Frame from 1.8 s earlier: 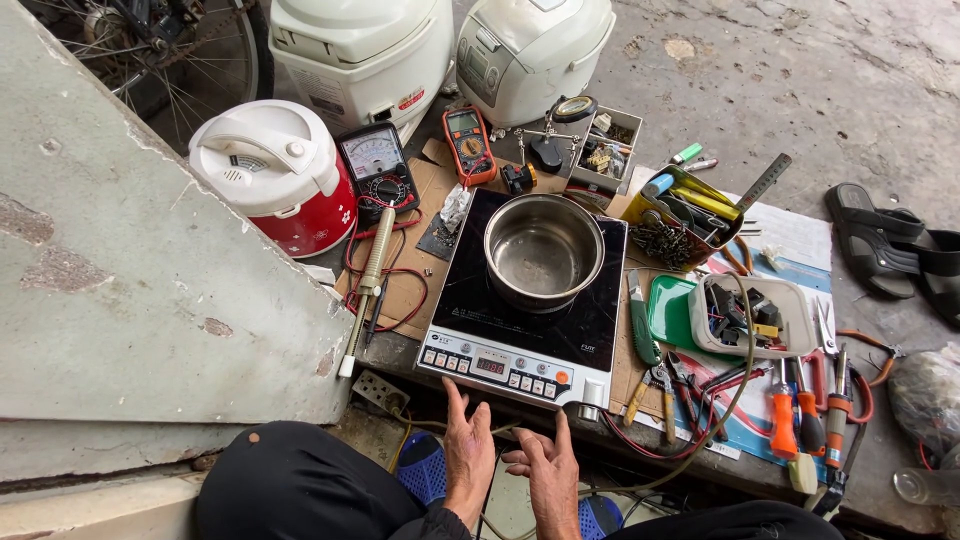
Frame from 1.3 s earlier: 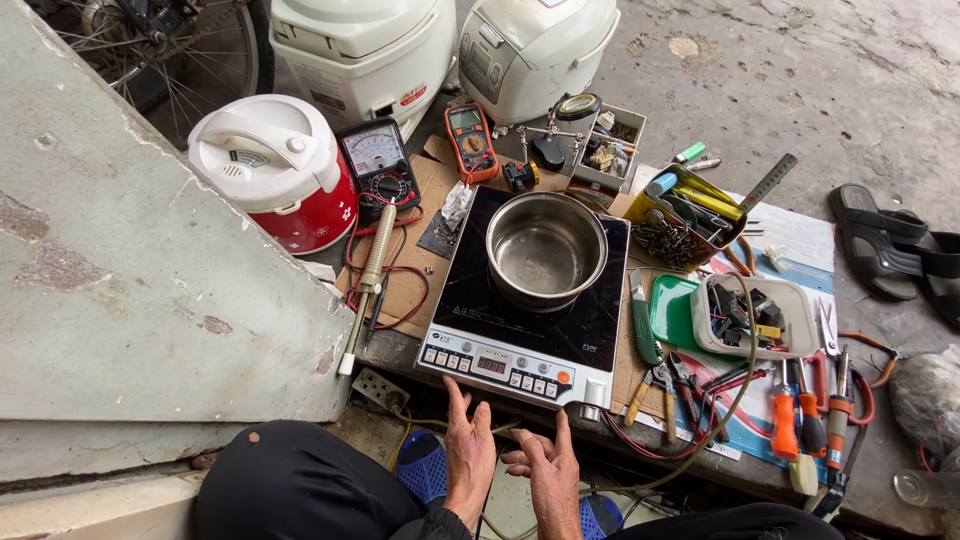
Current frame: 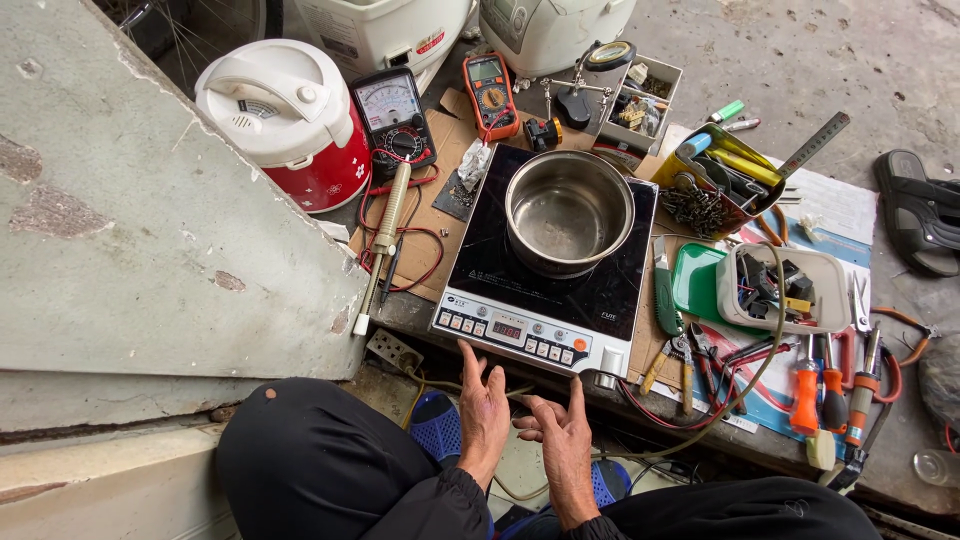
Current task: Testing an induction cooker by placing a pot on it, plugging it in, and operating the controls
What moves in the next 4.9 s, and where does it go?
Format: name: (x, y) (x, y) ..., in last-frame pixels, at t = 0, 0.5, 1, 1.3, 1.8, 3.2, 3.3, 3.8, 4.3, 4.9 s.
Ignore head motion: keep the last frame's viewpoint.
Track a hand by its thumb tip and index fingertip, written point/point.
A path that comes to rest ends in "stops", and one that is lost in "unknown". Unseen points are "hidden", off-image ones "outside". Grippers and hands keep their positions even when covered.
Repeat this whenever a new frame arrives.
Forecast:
right hand: (539, 403)/(583, 384) (538, 400)/(583, 383) (596, 388)/(614, 386) (602, 374)/(619, 382) (608, 376)/(609, 379) (592, 375)/(618, 381) (593, 376)/(617, 383) (604, 379)/(611, 385) (619, 383)/(598, 384) (609, 379)/(605, 383)

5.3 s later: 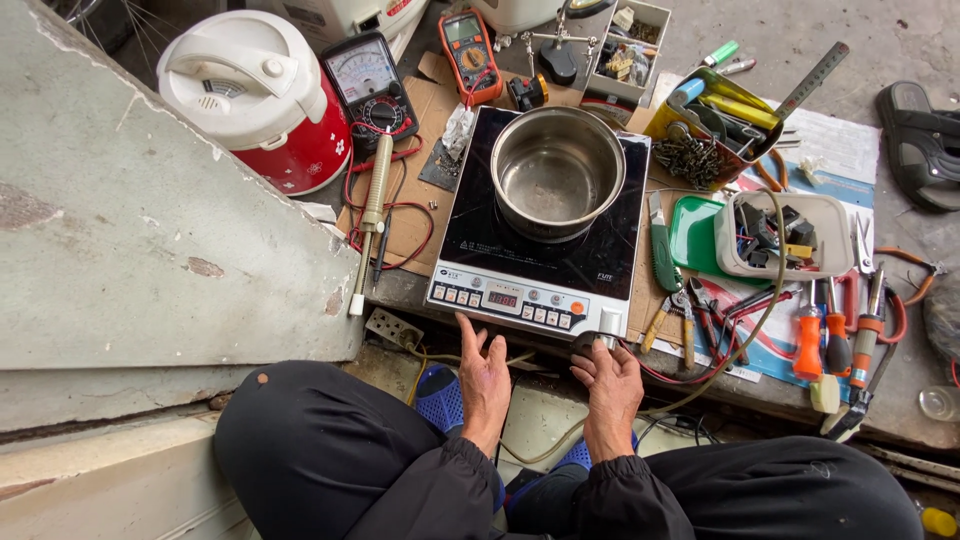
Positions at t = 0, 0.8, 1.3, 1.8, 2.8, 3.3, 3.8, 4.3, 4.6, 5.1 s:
right hand: (603, 346)/(606, 345) (609, 343)/(605, 341) (606, 341)/(605, 340) (609, 341)/(607, 339) (546, 370)/(557, 348) (541, 374)/(552, 355) (541, 372)/(551, 357) (552, 363)/(564, 346) (554, 361)/(564, 357) (549, 370)/(563, 373)

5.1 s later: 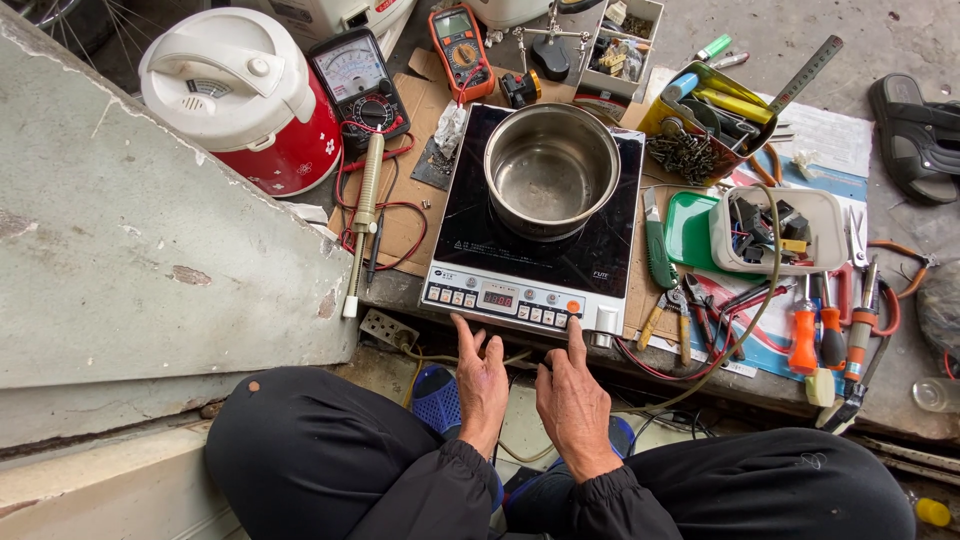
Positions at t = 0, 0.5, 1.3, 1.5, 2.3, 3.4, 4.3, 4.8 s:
right hand: (543, 371)/(557, 374) (542, 371)/(555, 374) (541, 372)/(551, 367) (542, 372)/(555, 378) (531, 373)/(545, 368) (517, 368)/(524, 356) (518, 369)/(528, 362) (544, 366)/(559, 360)

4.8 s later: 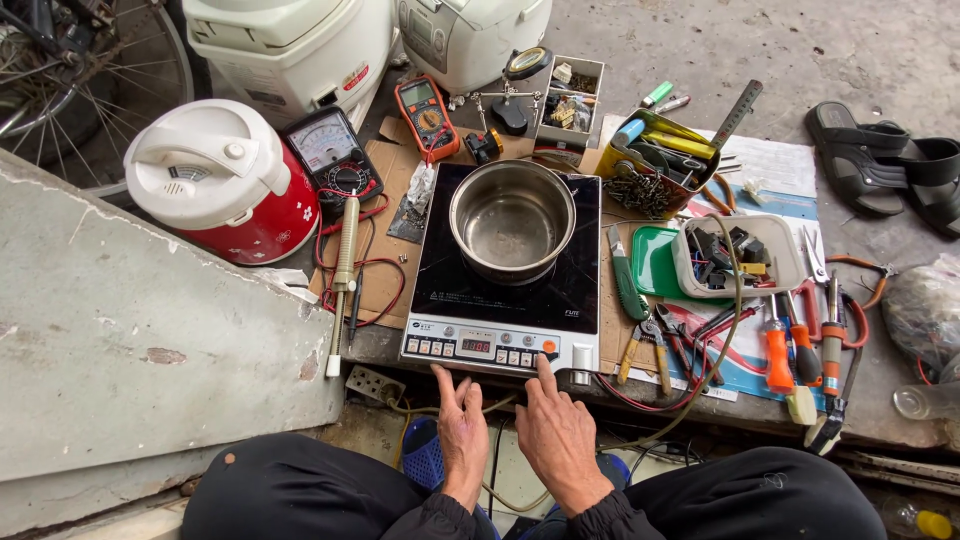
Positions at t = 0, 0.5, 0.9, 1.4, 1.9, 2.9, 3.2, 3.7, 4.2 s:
left hand: (474, 389)/(433, 367) (478, 388)/(437, 364) (477, 389)/(437, 366) (474, 392)/(432, 368) (476, 395)/(433, 369) (475, 396)/(435, 372) (473, 395)/(433, 372) (474, 394)/(433, 372) (489, 398)/(469, 383)
right hand: (524, 411)/(537, 403) (529, 410)/(544, 408) (528, 413)/(544, 399) (529, 405)/(542, 382) (527, 403)/(544, 383) (539, 409)/(545, 386) (542, 415)/(546, 389) (539, 415)/(545, 391) (545, 415)/(557, 397)

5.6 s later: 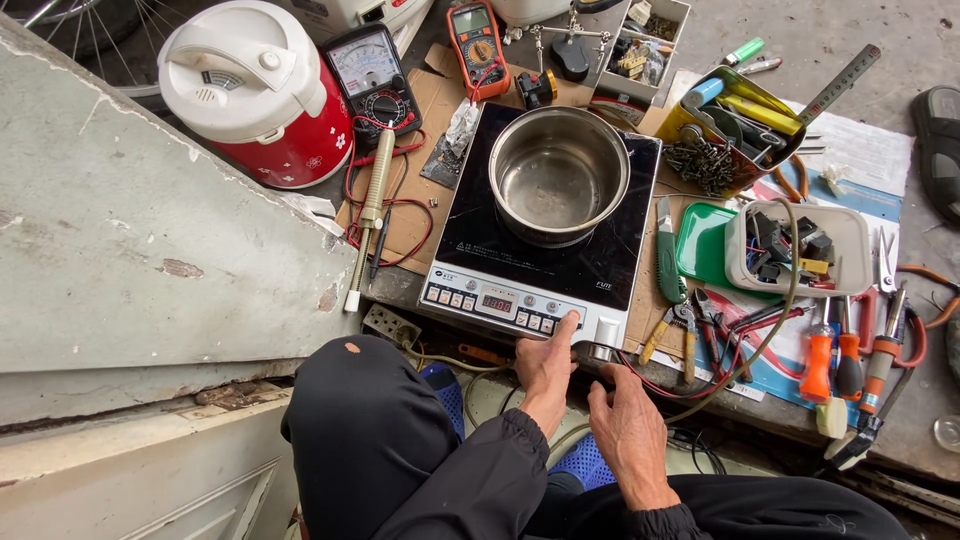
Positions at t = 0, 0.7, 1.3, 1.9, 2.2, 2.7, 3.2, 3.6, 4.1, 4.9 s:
left hand: (573, 316)/(574, 341) (523, 316)/(528, 347) (458, 306)/(454, 312) (456, 306)/(455, 310) (458, 307)/(457, 311) (466, 309)/(459, 309) (470, 308)/(466, 311) (469, 310)/(465, 308) (471, 310)/(468, 309) (469, 289)/(461, 307)
right hand: (596, 390)/(606, 376) (592, 387)/(602, 380) (552, 396)/(564, 387) (543, 399)/(555, 390) stops

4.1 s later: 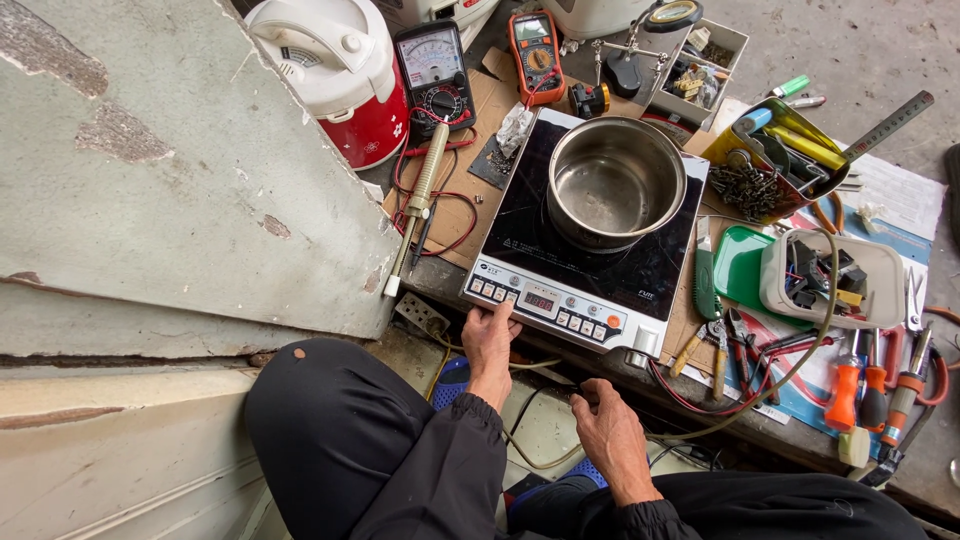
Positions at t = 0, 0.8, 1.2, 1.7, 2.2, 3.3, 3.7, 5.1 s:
left hand: (508, 305)/(502, 305) (509, 284)/(494, 303) (507, 285)/(491, 303) (469, 290)/(486, 290) (470, 290)/(485, 289) (485, 298)/(471, 293) (484, 297)/(478, 299) (476, 283)/(442, 271)

